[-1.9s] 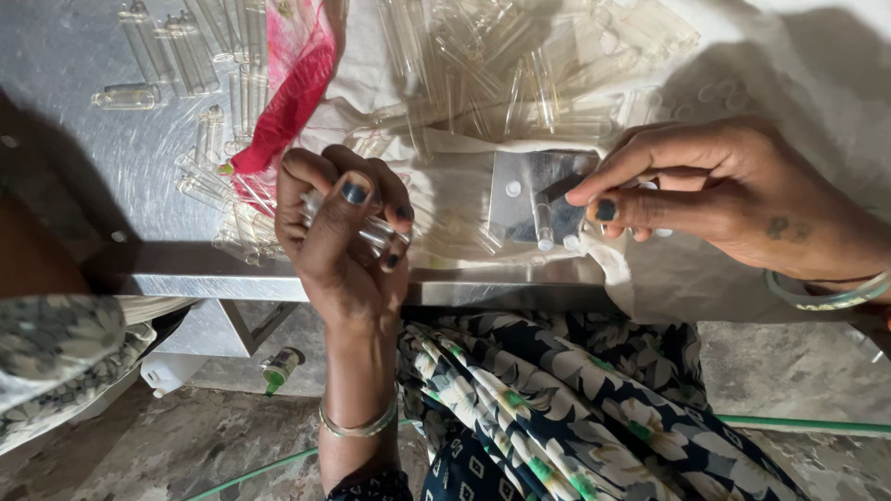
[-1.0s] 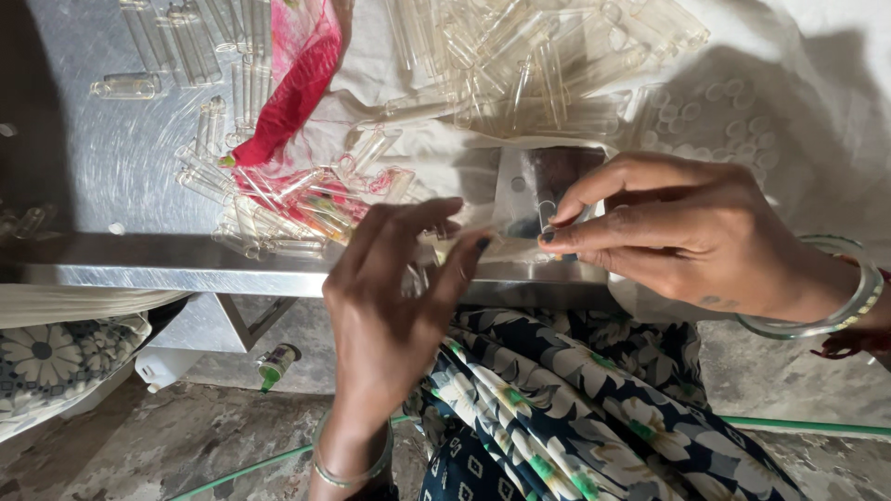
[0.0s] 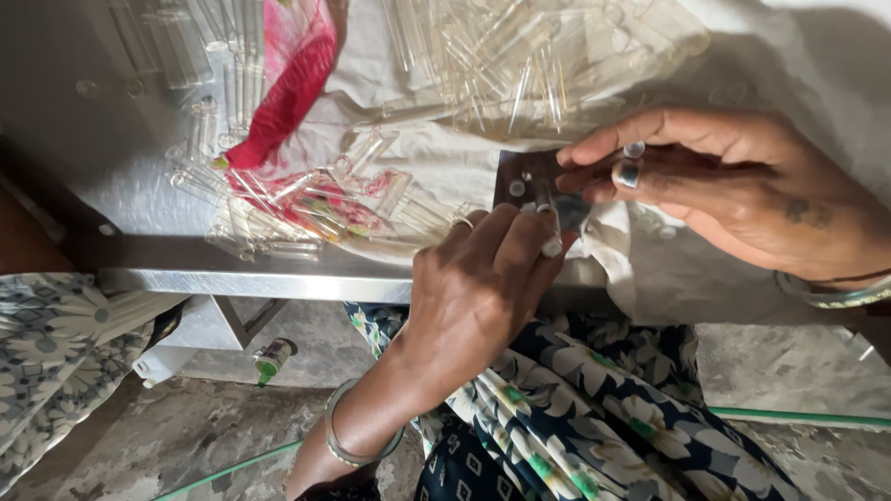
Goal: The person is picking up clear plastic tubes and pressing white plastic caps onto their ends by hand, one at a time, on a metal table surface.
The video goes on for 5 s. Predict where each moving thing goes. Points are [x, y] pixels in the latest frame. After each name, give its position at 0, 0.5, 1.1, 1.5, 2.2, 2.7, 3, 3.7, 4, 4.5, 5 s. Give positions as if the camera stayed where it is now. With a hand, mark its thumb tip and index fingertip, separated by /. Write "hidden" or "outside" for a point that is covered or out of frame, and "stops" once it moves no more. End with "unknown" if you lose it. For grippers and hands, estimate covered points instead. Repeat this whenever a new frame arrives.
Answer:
bunch of clear plastic tubes: [551, 246] [337, 257] [344, 185] [388, 243] [445, 289] [458, 302] [579, 283] [569, 274] [476, 317] [438, 139] [411, 177]
clear plastic tube: hidden hidden hidden [437, 193] [502, 247] [504, 258] [551, 229] [551, 220] hidden hidden hidden
handful of white plastic caps: [633, 150] [635, 148] [635, 163] [636, 172] [627, 201] [621, 222] [637, 186] hidden hidden hidden hidden
left hand: [551, 244]/[540, 229] [292, 229]/[318, 225] [357, 182]/[348, 160] [416, 234]/[404, 207] [485, 277]/[471, 240] [487, 285]/[477, 256] [554, 282]/[544, 260] [563, 250]/[548, 229] [547, 277]/[515, 265] [468, 115]/[444, 115] [452, 161]/[427, 155]
right hand: [641, 189]/[591, 162] [647, 165]/[604, 144] [634, 192]/[593, 181] [613, 212]/[580, 182] [573, 231]/[558, 210] [570, 248]/[570, 234] [596, 205]/[597, 185] [634, 170]/[600, 154] [630, 197]/[602, 174] [566, 250]/[547, 241] [553, 238]/[525, 222]

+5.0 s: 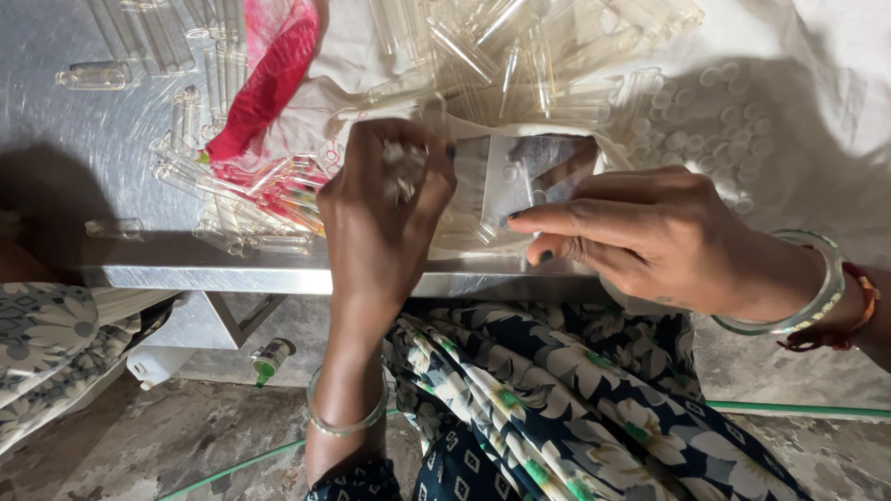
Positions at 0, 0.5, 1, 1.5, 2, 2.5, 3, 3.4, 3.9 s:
bunch of clear plastic tubes: [401, 170] [447, 304] [471, 304] [497, 303] hidden hidden hidden hidden hidden
clear plastic tube: [433, 122] [498, 255] [537, 220] [545, 257] hidden hidden hidden hidden hidden
clear plastic tube: hidden hidden hidden hidden hidden hidden [406, 161] [517, 225] [538, 230]
white plastic cap: hidden hidden hidden hidden hidden [586, 184] [539, 231] [529, 225] hidden
left hand: [443, 152]/[416, 146] [494, 274]/[473, 259] [551, 259]/[534, 252] [587, 302]/[541, 264] [392, 59]/[355, 38] [406, 86]/[404, 64] [399, 162]/[399, 140] [528, 269]/[521, 255] [537, 248]/[539, 212]
right hand: [549, 232]/[520, 217] [564, 240]/[534, 213] [608, 216]/[588, 189] [620, 190]/[587, 162] [613, 187]/[573, 150] [604, 210]/[577, 180] [555, 242]/[536, 223] [555, 245]/[539, 216] [613, 173]/[566, 159]

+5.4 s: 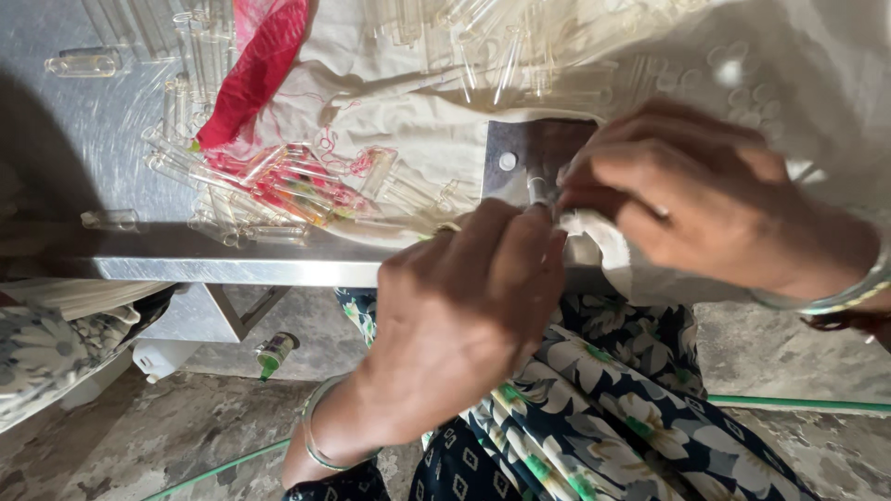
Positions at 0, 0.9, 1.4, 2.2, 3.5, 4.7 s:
bunch of capped clear tubes: hidden hidden [464, 139] [462, 131] hidden [584, 255]
clear plastic tube: hidden hidden hidden [494, 91] [527, 204] hidden
white plastic cap: hidden hidden [653, 143] [571, 227] hidden hidden
left hand: [554, 239]/[539, 230] [595, 175]/[540, 210] [541, 98]/[508, 80] [501, 99]/[476, 76] [538, 246]/[516, 228] [668, 192]/[660, 160]
right hand: [581, 184]/[588, 170] [692, 157]/[666, 131] [669, 159]/[678, 145] [598, 237]/[580, 214] [569, 170]/[576, 176] [704, 138]/[678, 122]

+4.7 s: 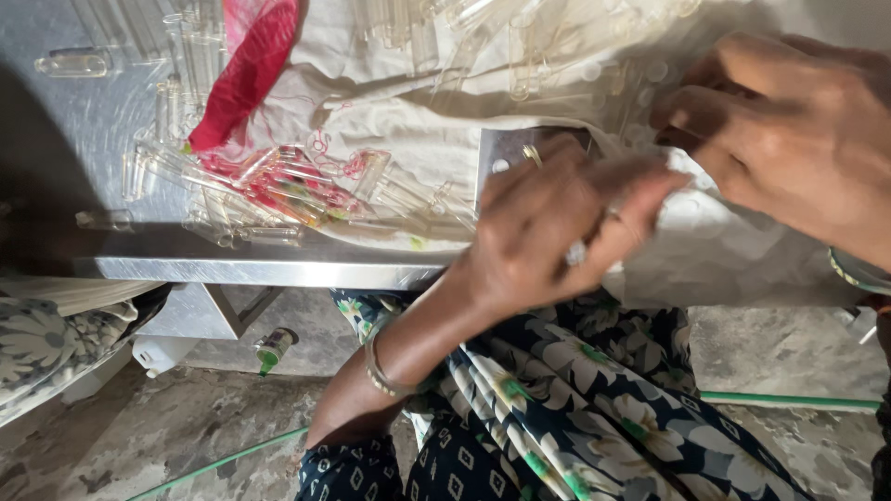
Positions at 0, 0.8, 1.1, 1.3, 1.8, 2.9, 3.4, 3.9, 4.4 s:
bunch of capped clear tubes: [575, 253] [447, 290] [394, 305] [396, 348] [473, 349] [427, 136] [422, 207] [487, 326] hidden
clear plastic tube: hidden hidden [461, 207] [467, 245] [527, 254] hidden hidden hidden hidden
clear plastic tube: hidden hidden hidden hidden hidden hidden [487, 142] [513, 244] [530, 202]
left hand: [657, 189]/[647, 158] [428, 128]/[433, 75] [454, 223]/[437, 196] [465, 280]/[429, 251] [546, 291]/[514, 251] [516, 111]/[483, 106] [483, 182]/[456, 165] [519, 268]/[500, 251] [520, 241]/[530, 248]
right hand: [693, 134]/[667, 119] [552, 241]/[539, 232] [542, 243]/[530, 224] [520, 235]/[517, 215] [556, 214]/[556, 209] [584, 232]/[563, 217] [545, 253]/[528, 221] [556, 233]/[552, 209] [669, 127]/[657, 113]

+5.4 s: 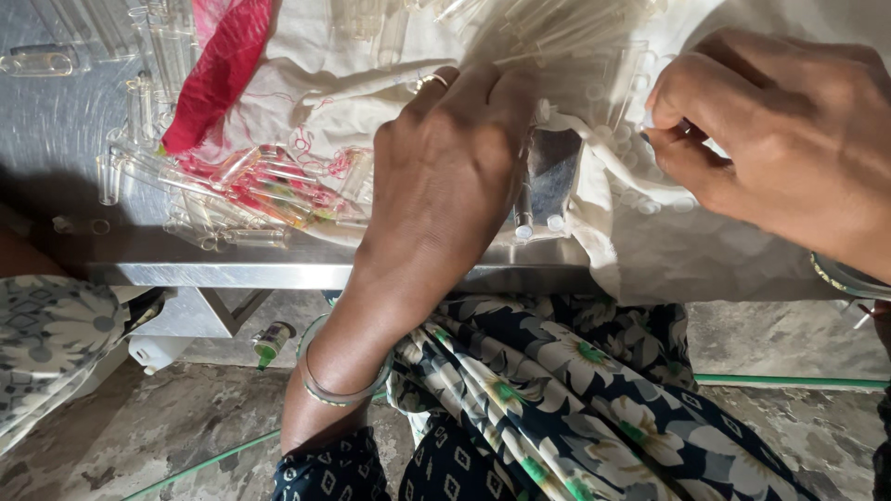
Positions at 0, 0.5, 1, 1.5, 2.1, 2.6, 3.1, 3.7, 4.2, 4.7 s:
bunch of capped clear tubes: hidden [402, 100] [363, 247] [541, 300] [573, 254] [464, 113] [490, 71] [412, 289] [491, 248] hidden
clear plastic tube: hidden [472, 27] [449, 193] [512, 203] [522, 194] hidden hidden hidden hidden hidden
clear plastic tube: hidden hidden hidden hidden hidden hidden hidden [495, 235] [526, 211] hidden
white plastic cap: hidden hidden hidden hidden [606, 134] [592, 171] [532, 228] [518, 226] hidden hidden
left hand: [487, 104]/[513, 96] [458, 74]/[441, 60] [434, 220]/[417, 198] [523, 258]/[510, 234] [555, 207]/[522, 243] [526, 96]/[495, 85] [539, 41]/[510, 40] [465, 276]/[452, 236] [515, 224]/[515, 175] [610, 122]/[666, 62]
right hand: [651, 115]/[668, 108] [611, 171]/[594, 162] [543, 225]/[543, 226] [567, 188]/[582, 168] [612, 141]/[592, 112] [604, 182]/[586, 152] [573, 256]/[542, 224] [540, 249]/[530, 211] [597, 174]/[591, 135] [695, 126]/[677, 81]

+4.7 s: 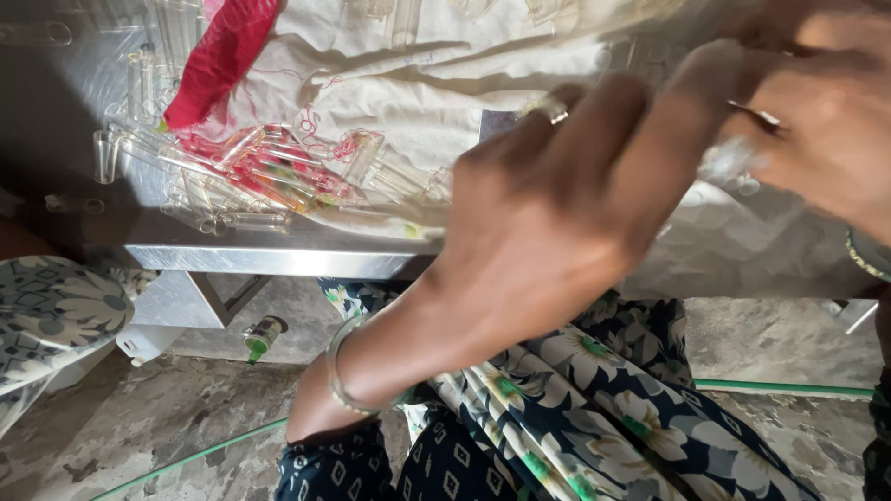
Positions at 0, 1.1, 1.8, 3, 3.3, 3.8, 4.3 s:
bunch of capped clear tubes: hidden hidden [472, 105] [530, 252] [477, 314] hidden hidden
left hand: [627, 116]/[689, 54] [588, 45]/outside [511, 62]/[535, 17] [517, 237]/[527, 215] [512, 275]/[519, 260] [451, 153]/[441, 119] outside
right hand: [705, 125]/[688, 79] [681, 120]/[667, 102] [545, 238]/[539, 236] [589, 187]/[611, 141] [613, 178]/[645, 136] [616, 189]/[621, 149] [648, 137]/[627, 123]

